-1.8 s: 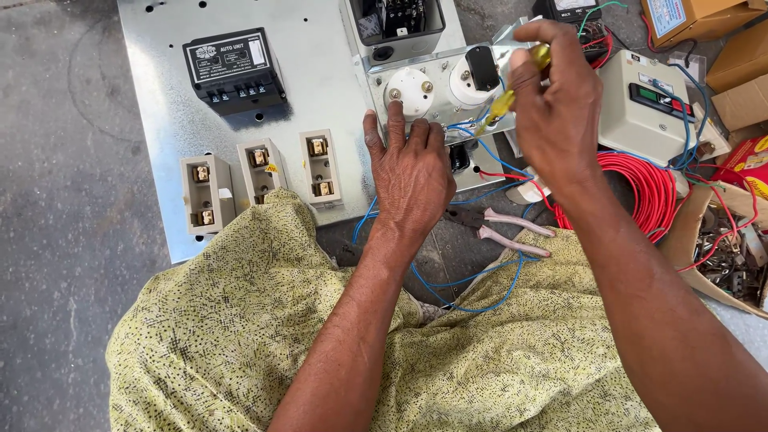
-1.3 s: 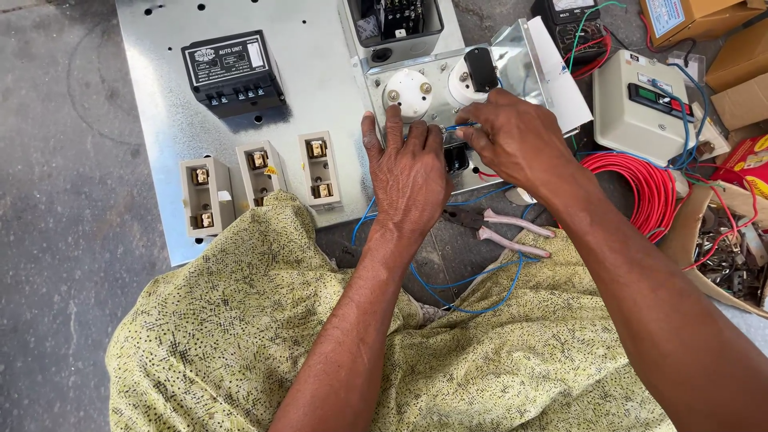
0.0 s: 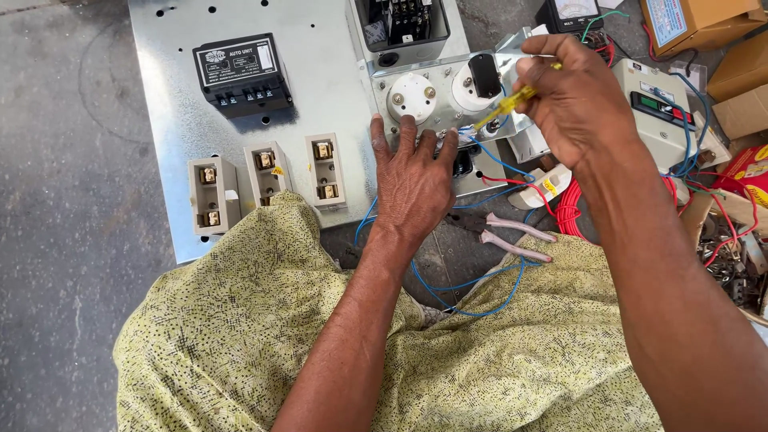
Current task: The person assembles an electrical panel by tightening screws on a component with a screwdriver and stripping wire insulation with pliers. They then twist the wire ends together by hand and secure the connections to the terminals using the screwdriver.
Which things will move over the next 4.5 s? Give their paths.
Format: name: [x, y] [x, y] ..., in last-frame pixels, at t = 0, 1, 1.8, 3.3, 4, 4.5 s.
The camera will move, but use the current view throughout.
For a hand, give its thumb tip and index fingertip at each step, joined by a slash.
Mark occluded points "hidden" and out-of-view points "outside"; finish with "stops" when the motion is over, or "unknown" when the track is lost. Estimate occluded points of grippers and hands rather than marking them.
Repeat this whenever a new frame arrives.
yellow-handled screwdriver: [509, 103] [509, 103] [494, 113] [478, 108] [476, 108] [473, 113]
right hand: [522, 63]/[523, 51] [502, 97]/[530, 76] [482, 113]/[502, 85] [462, 120]/[472, 78] [465, 118]/[472, 79] [459, 124]/[468, 86]

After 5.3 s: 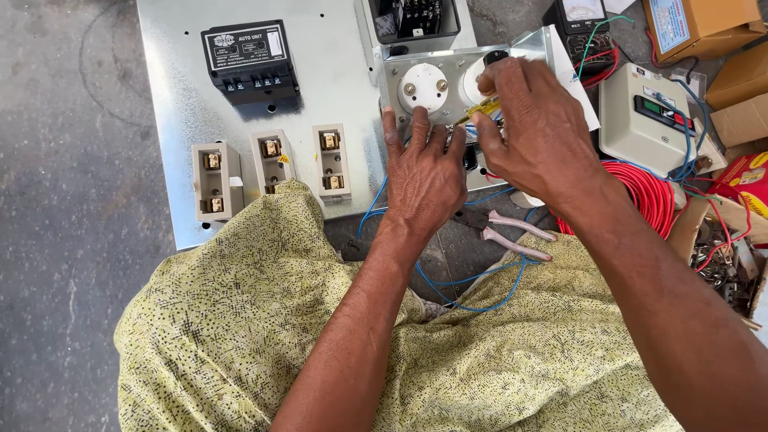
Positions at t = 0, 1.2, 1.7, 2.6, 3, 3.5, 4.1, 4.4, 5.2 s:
yellow-handled screwdriver: [486, 108] [489, 105] [489, 104] [482, 108] [480, 106] [479, 101] [480, 95] [482, 94] [460, 107]
left hand: [452, 159]/[456, 128] [454, 158]/[454, 130] [456, 160]/[455, 130] [456, 164]/[456, 126] [456, 162]/[455, 125] [456, 160]/[455, 124] [455, 163]/[453, 125] [453, 165]/[452, 126] [417, 143]/[425, 104]
right hand: [476, 118]/[490, 82] [475, 115]/[489, 70] [477, 114]/[497, 70] [471, 117]/[478, 73] [467, 115]/[475, 76] [466, 112]/[478, 74] [463, 106]/[482, 73] [459, 101]/[488, 69] [450, 127]/[460, 117]

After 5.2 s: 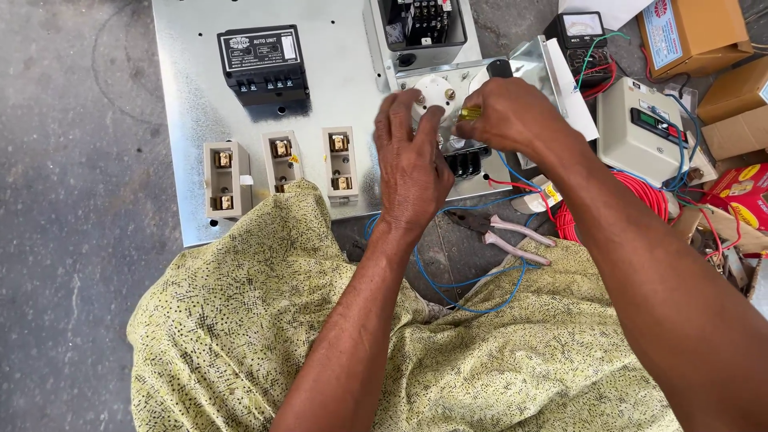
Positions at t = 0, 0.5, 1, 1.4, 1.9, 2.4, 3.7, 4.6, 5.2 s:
yellow-handled screwdriver: [470, 113] [464, 115] [469, 108] [501, 175] [445, 264] stops
short blue wire: [509, 167] [509, 167] [509, 167] [509, 167] [551, 140] [566, 122] [604, 108] [600, 164] [634, 142]
left hand: [427, 147]/[437, 109] [415, 137]/[372, 81] [420, 141]/[372, 82] [426, 130]/[397, 74] [464, 162]/[470, 135] [480, 148]/[489, 133] [504, 133]/[514, 118] [511, 143]/[522, 136] [510, 152]/[525, 149]
right hand: [459, 133]/[467, 124] [457, 139]/[469, 121] [454, 124]/[469, 119] [490, 185]/[487, 184] [507, 168]/[505, 160] [508, 132]/[499, 133] [520, 126]/[521, 115] [547, 154]/[531, 175] [539, 171]/[551, 153]

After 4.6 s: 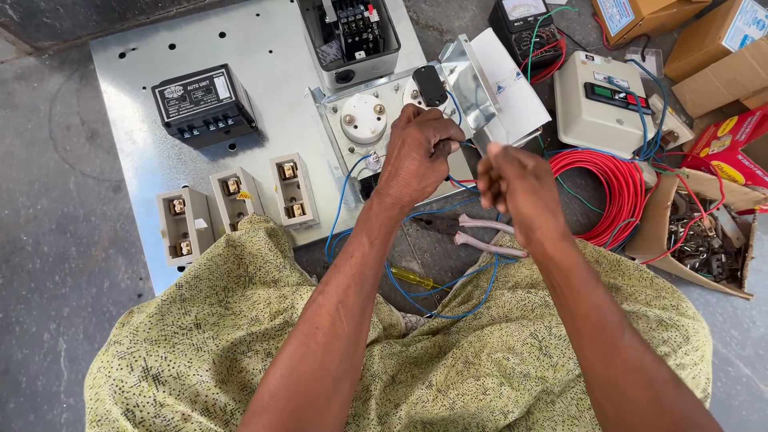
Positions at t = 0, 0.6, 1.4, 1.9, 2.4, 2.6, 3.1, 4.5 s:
pink-handled pliers: [469, 229] [469, 229] [469, 229] [469, 229] [466, 232] [465, 231] [479, 221] [518, 184]
short blue wire: [458, 178] [474, 155] [469, 161] [469, 158] [472, 180] [477, 182] [470, 169] [490, 176]
left hand: [453, 147]/[461, 138] [454, 156]/[468, 151] [451, 158]/[463, 157] [449, 156]/[462, 153] [455, 156]/[466, 152] [458, 158]/[465, 155] [460, 140]/[466, 137] [459, 152]/[466, 155]
right hand: [490, 152]/[480, 175] [481, 172]/[489, 152] [490, 155]/[480, 159] [477, 152]/[472, 168] [469, 251]/[475, 211] [469, 244]/[466, 211] [485, 242]/[476, 203] [552, 217]/[552, 179]

